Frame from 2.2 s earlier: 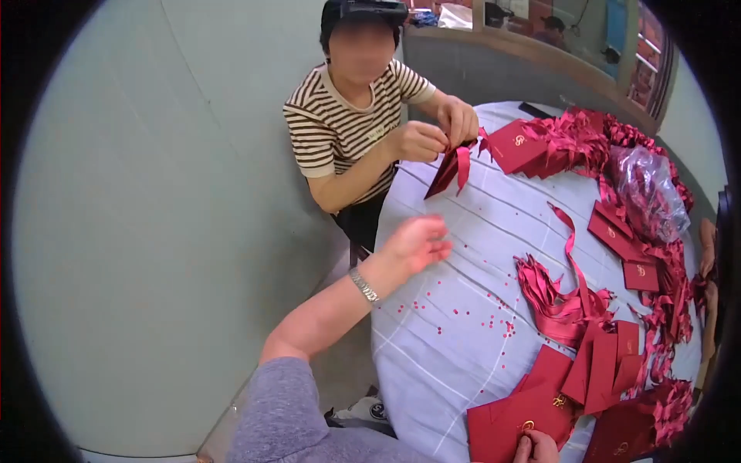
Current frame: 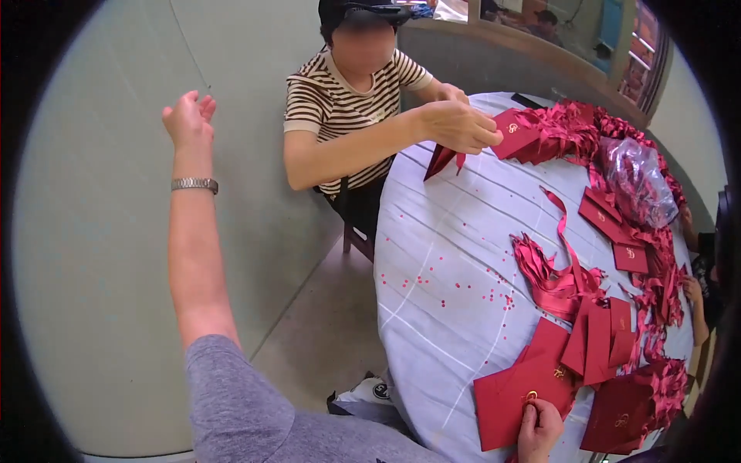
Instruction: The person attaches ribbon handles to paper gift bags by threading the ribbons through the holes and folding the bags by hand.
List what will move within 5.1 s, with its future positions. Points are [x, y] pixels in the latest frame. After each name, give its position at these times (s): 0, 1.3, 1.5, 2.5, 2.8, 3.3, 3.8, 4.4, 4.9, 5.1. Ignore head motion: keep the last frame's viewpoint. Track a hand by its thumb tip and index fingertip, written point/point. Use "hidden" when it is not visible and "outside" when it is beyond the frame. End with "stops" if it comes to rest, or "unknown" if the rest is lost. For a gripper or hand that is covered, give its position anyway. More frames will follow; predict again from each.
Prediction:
red paper gift bag with gold logo: hidden [521, 400] [520, 400] [521, 399] [524, 397] [517, 402] [521, 399] [503, 414] [524, 388] [524, 395]
left hand: [195, 93]/[178, 102] [113, 168]/[100, 182] [116, 174]/[103, 185] [283, 129]/[265, 103] [621, 122]/[575, 81] [664, 132]/[631, 88] [569, 346]/[583, 332] [526, 382]/[531, 372] [518, 346]/[513, 340] [517, 351]/[514, 345]

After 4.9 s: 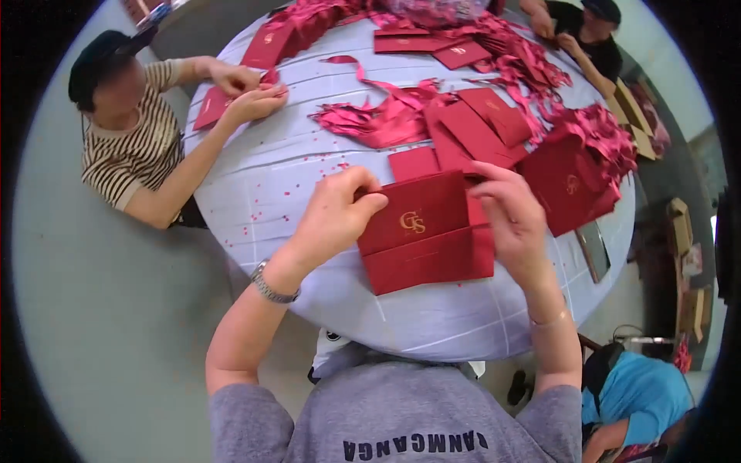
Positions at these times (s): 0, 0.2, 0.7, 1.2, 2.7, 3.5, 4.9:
red paper gift bag with gold logo: [425, 231] [433, 237] [424, 271] [431, 218] [446, 243] [427, 237] [446, 249]
red satin ribbon: hidden hidden hidden hidden hidden [489, 186] [322, 152]
left hand: [383, 200]/[374, 198] [388, 204]/[379, 201] [431, 216]/[429, 211] [418, 178]/[413, 165] [450, 196]/[443, 194] [426, 208]/[434, 201] [442, 207]/[442, 198]
right hand: [487, 198]/[479, 192] [467, 192]/[462, 184] [456, 206]/[452, 197] [453, 210]/[453, 187] unknown

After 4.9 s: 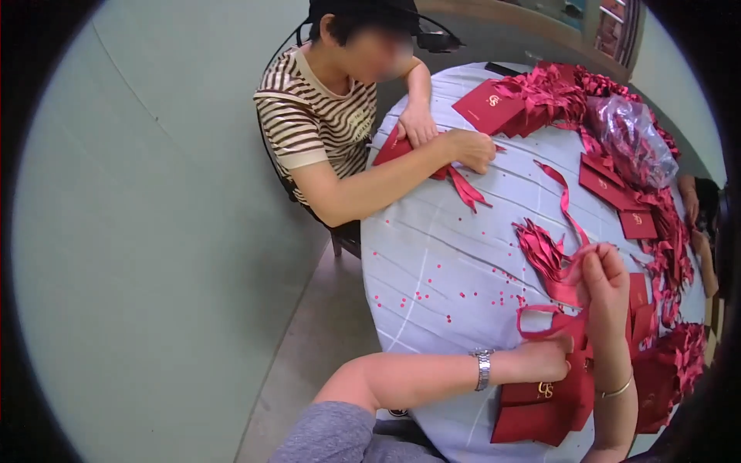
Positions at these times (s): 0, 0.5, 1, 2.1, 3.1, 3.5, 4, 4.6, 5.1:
red satin ribbon: [544, 309] [675, 331] [674, 393] [596, 392] [603, 389] [608, 372] [615, 360] [641, 340] [635, 343]

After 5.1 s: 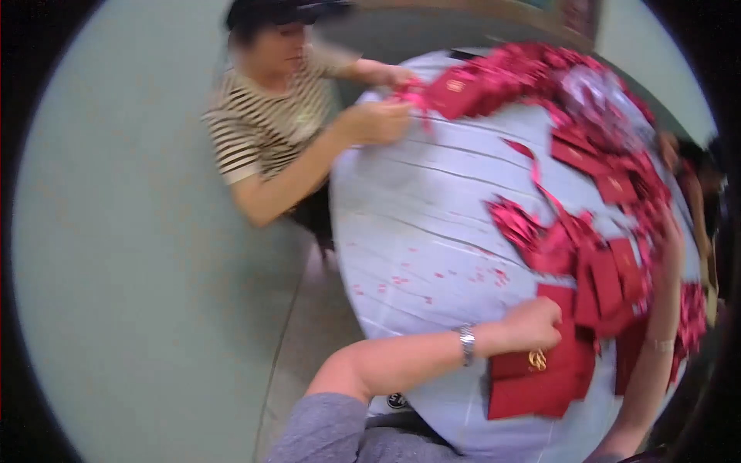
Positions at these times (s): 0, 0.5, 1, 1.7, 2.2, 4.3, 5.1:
red satin ribbon: [631, 310] [611, 254] [598, 249] [580, 260] [579, 253] [683, 323] [676, 347]
right hand: [675, 212]/[669, 202] [619, 157]/[610, 157] [620, 142]/[614, 143] [622, 162]/[616, 162] [631, 179]/[624, 180] [716, 233]/[710, 217] unknown

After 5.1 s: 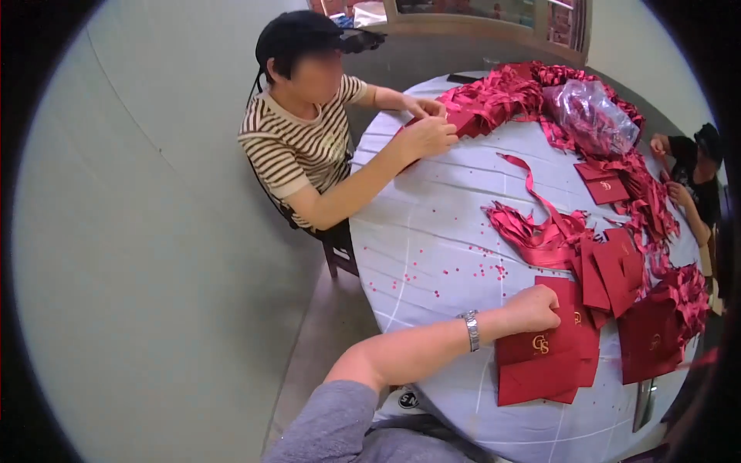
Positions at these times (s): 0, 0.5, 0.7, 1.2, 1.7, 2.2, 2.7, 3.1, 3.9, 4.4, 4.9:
red paper gift bag with gold logo: [536, 357] [537, 356] [527, 352] [535, 352] [535, 361] [535, 366] [542, 373] [543, 380] [542, 366] [544, 364] [540, 354]
red satin ribbon: [669, 307] [665, 322] [619, 329] [598, 343] [557, 329] [557, 334] [568, 322] [568, 328] [568, 341] [570, 329] [579, 338]
left hand: [553, 322]/[549, 315] [557, 320]/[550, 314] [545, 323]/[547, 315] [548, 330]/[551, 322] [544, 335]/[549, 325] [544, 335]/[545, 327] [555, 328]/[563, 324] [558, 337]/[567, 337] [544, 308]/[548, 305] [537, 315]/[534, 310] [525, 319]/[524, 310]

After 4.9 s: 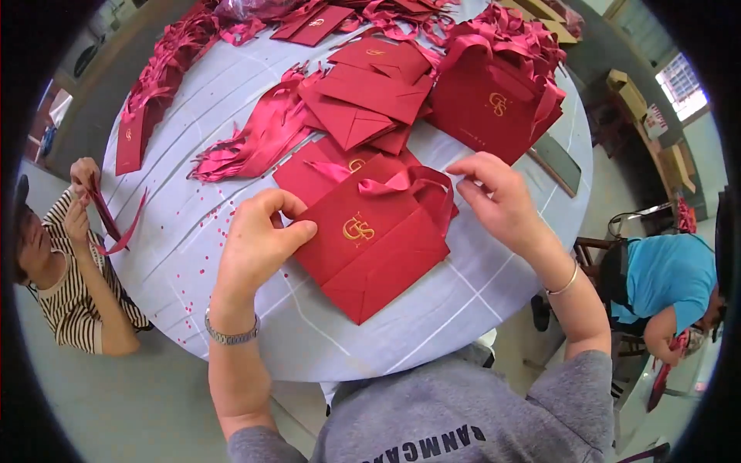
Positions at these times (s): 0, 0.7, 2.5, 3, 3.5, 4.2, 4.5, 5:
red paper gift bag with gold logo: [365, 241] [362, 237] [395, 241] [398, 243] [374, 244] [379, 255] [380, 249] [391, 266]
red satin ribbon: [399, 182] [419, 189] hidden [499, 106] [344, 177] [406, 192] [409, 187] [402, 186]
left hand: [307, 229]/[300, 221] [302, 224]/[294, 220] [352, 212]/[350, 201] [353, 221]/[349, 210] [331, 229]/[333, 213] [332, 231]/[337, 221] [335, 220]/[339, 214] [362, 224]/[360, 217]
right hand: [465, 187]/[452, 178] [519, 190]/[514, 186] unknown

